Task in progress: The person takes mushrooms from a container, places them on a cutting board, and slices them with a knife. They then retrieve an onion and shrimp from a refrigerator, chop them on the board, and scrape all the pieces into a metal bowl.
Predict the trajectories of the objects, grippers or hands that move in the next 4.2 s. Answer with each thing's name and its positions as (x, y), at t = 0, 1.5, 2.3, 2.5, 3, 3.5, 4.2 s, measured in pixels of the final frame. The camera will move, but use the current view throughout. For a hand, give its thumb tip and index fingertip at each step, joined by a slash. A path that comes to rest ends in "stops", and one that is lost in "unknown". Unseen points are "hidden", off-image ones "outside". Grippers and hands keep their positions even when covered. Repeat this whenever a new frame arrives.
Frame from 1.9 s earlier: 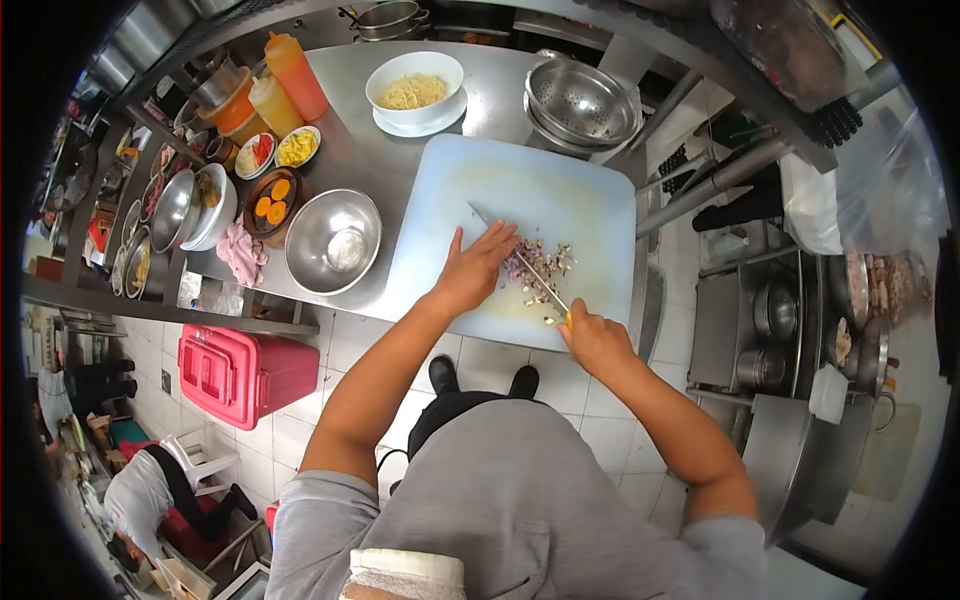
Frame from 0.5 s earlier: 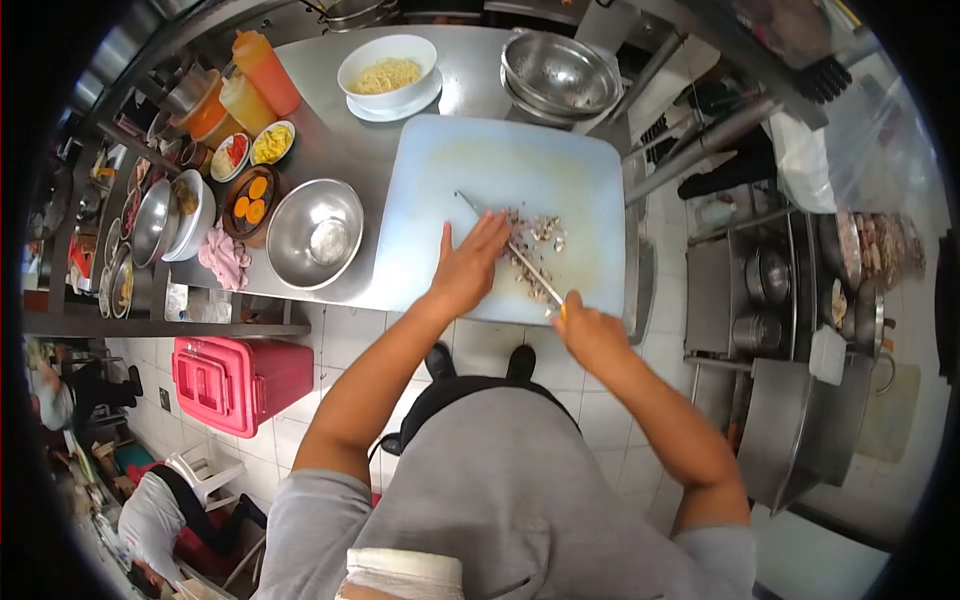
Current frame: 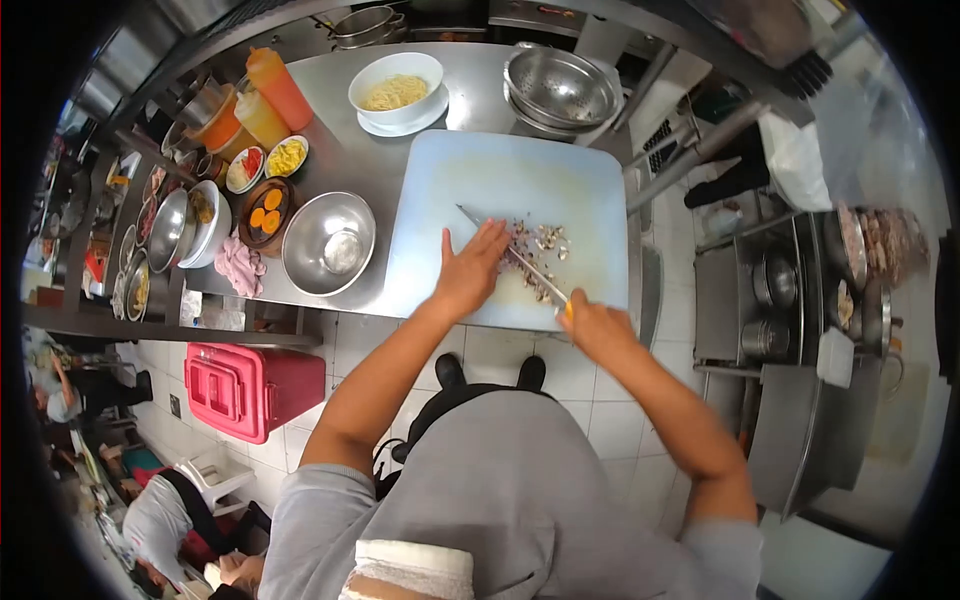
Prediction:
knife with orange handle: (531, 268) (637, 279) (634, 340) (607, 363) (547, 326) (454, 316) (601, 371)
chopped mushroom and onion pieces: (535, 252) (547, 251) (531, 272) (541, 276) (532, 267) (452, 257) (342, 247)
left hand: (485, 274)/(505, 242) (547, 280)/(539, 243) (500, 254)/(499, 221) (520, 258)/(512, 226) (548, 272)/(525, 234) (421, 221)/(422, 210) (492, 252)/(493, 220)
right hand: (560, 326)/(580, 314) (680, 332)/(679, 315) (641, 384)/(642, 381) (613, 400)/(600, 407) (554, 355)/(555, 366) (455, 342)/(468, 337) (604, 407)/(594, 414)

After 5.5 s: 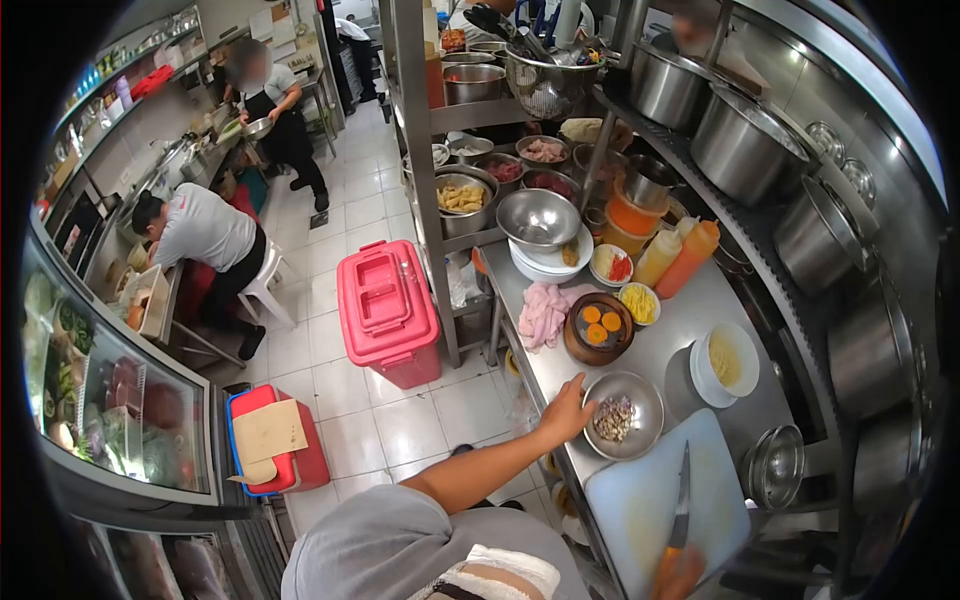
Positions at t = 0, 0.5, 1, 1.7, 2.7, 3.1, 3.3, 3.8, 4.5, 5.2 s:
knife with orange handle: (681, 517) hidden hidden hidden hidden hidden hidden hidden hidden (627, 518)
steel mixing bowl: (621, 415) (569, 376) (353, 345) (316, 396) (360, 332) (332, 377) (328, 393) (306, 446) (271, 417) (279, 391)
chopped mushroom and onion pieces: (614, 420) (563, 370) (356, 339) (318, 387) (356, 330) (334, 365) (328, 385) (308, 442) (275, 412) (281, 392)
raw shrimp: hidden hidden hidden hidden hidden hidden hidden hidden (413, 138) (427, 329)
left hand: (594, 404)/(582, 377) (521, 345)/(534, 336) (325, 347)/(327, 339) (279, 422)/(282, 420) (354, 446)/(357, 451) (324, 382)/(324, 380) (320, 399)/(319, 399) (302, 452)/(304, 454) (264, 425)/(268, 425) (259, 406)/(265, 401)
right hand: (671, 556)/(685, 543) (639, 338)/(645, 321) (458, 227)/(456, 222) (328, 363)/(325, 364) (370, 315)/(369, 317) (314, 268)/(322, 266) (374, 140)/(375, 134) (428, 162)/(433, 158) (419, 130)/(421, 128) (448, 319)/(446, 306)

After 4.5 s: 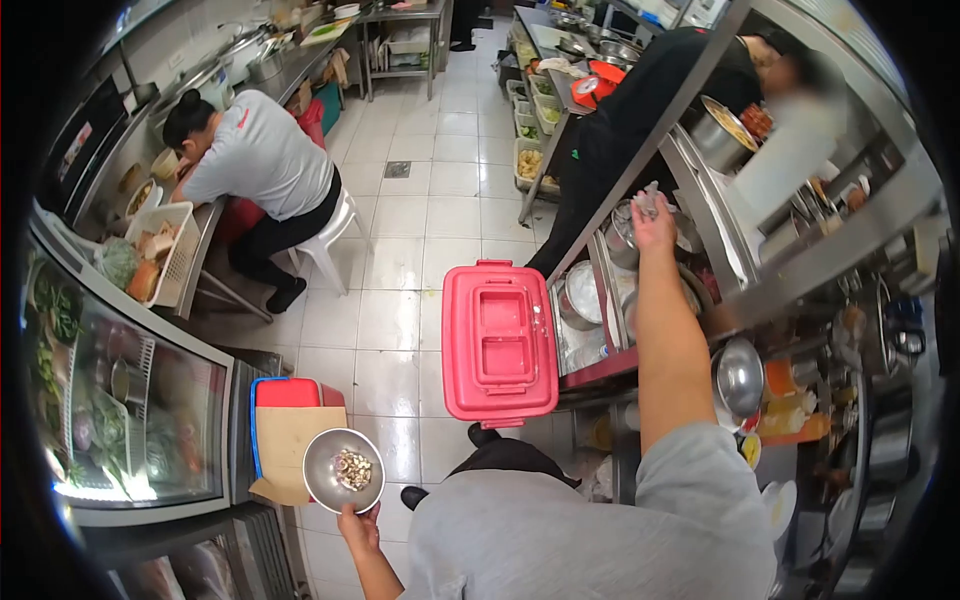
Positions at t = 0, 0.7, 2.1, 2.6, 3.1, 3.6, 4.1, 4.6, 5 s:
steel mixing bowl: (343, 471) (369, 467) (375, 477) (324, 509) (324, 586) outside outside outside outside
chopped mushroom and onion pieces: (353, 469) (377, 472) (382, 482) (330, 509) (328, 589) outside outside outside outside
raw shrimp: (650, 202) (649, 497) outside stops
left hand: (350, 502)/(345, 490) (345, 481)/(347, 465) (351, 493)/(353, 480) (336, 539)/(323, 526) (355, 594)/(345, 590) outside outside outside outside
right hand: (658, 196)/(658, 192) (674, 503)/(666, 479) (655, 552)/(648, 555) (660, 237)/(650, 235) (278, 518)/(279, 511) outside/(251, 595) outside unknown

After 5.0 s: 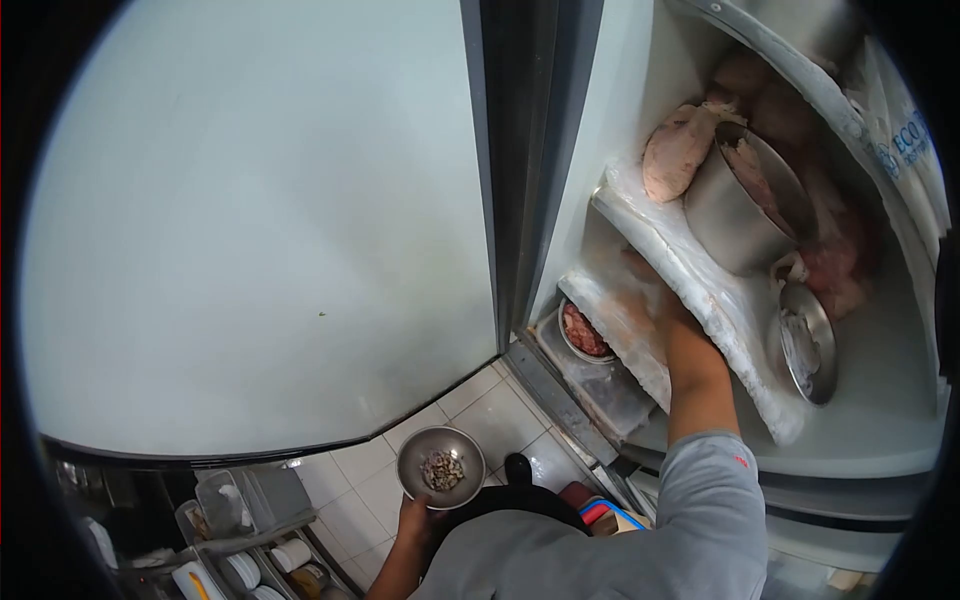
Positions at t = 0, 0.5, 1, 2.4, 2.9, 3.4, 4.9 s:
steel mixing bowl: (441, 468) (449, 464) (442, 464) outside outside stops
chopped mushroom and onion pieces: (441, 471) (453, 465) (441, 464) outside outside stops
white refrigerator door: (278, 240) (278, 240) (278, 240) (260, 399) hidden hidden hidden
left hand: (429, 498)/(423, 480) (440, 495)/(433, 478) (434, 497)/(425, 481) outside outside outside outside
right hand: (622, 247)/(635, 230) (621, 247)/(635, 232) (639, 233)/(655, 238) (326, 480)/(326, 473) (205, 539)/(208, 537) (202, 594)/outside (211, 592)/(204, 580)

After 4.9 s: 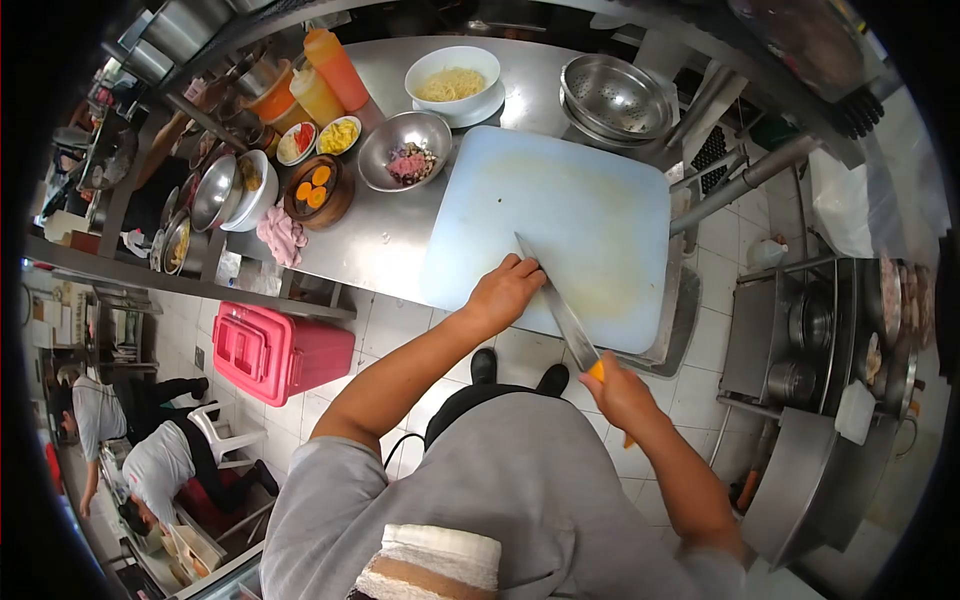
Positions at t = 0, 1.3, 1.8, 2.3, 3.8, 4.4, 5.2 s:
knife with orange handle: (576, 339) (585, 361) (620, 332) (620, 337) (618, 342) (601, 328) (595, 310)
raw shrimp: hidden (538, 278) (544, 285) (556, 266) hidden hidden (551, 278)
left hand: (530, 288)/(538, 278) (526, 296)/(528, 290) (526, 292)/(551, 273) (556, 269)/(555, 244) (554, 277)/(554, 266) (552, 278)/(550, 268) (538, 277)/(542, 265)
right hand: (580, 380)/(604, 373) (599, 408)/(623, 400) (624, 383)/(648, 376) (634, 379)/(650, 375) (640, 394)/(653, 378) (612, 373)/(633, 359) (617, 366)/(636, 357)

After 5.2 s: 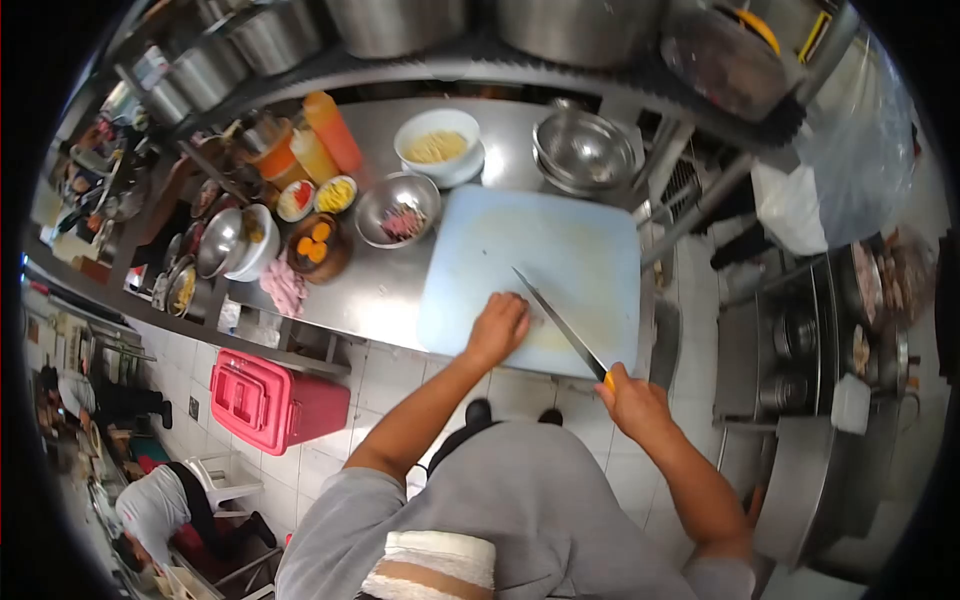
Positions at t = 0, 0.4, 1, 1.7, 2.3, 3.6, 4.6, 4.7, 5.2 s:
knife with orange handle: (576, 342) (565, 339) (566, 338) (585, 360) (590, 374) (631, 366) (584, 348) (580, 361) (573, 360)
left hand: (522, 317)/(525, 306) (526, 320)/(526, 309) (524, 320)/(529, 309) (521, 324)/(525, 313) (525, 325)/(527, 315) (559, 358)/(554, 312) (500, 324)/(506, 302) (495, 324)/(503, 303) (489, 322)/(500, 306)
right hand: (600, 389)/(617, 379) (583, 377)/(601, 371) (586, 375)/(602, 368) (607, 397)/(625, 389) (607, 403)/(625, 395) (662, 402)/(654, 375) (601, 400)/(615, 391) (598, 401)/(613, 390) (592, 401)/(610, 395)

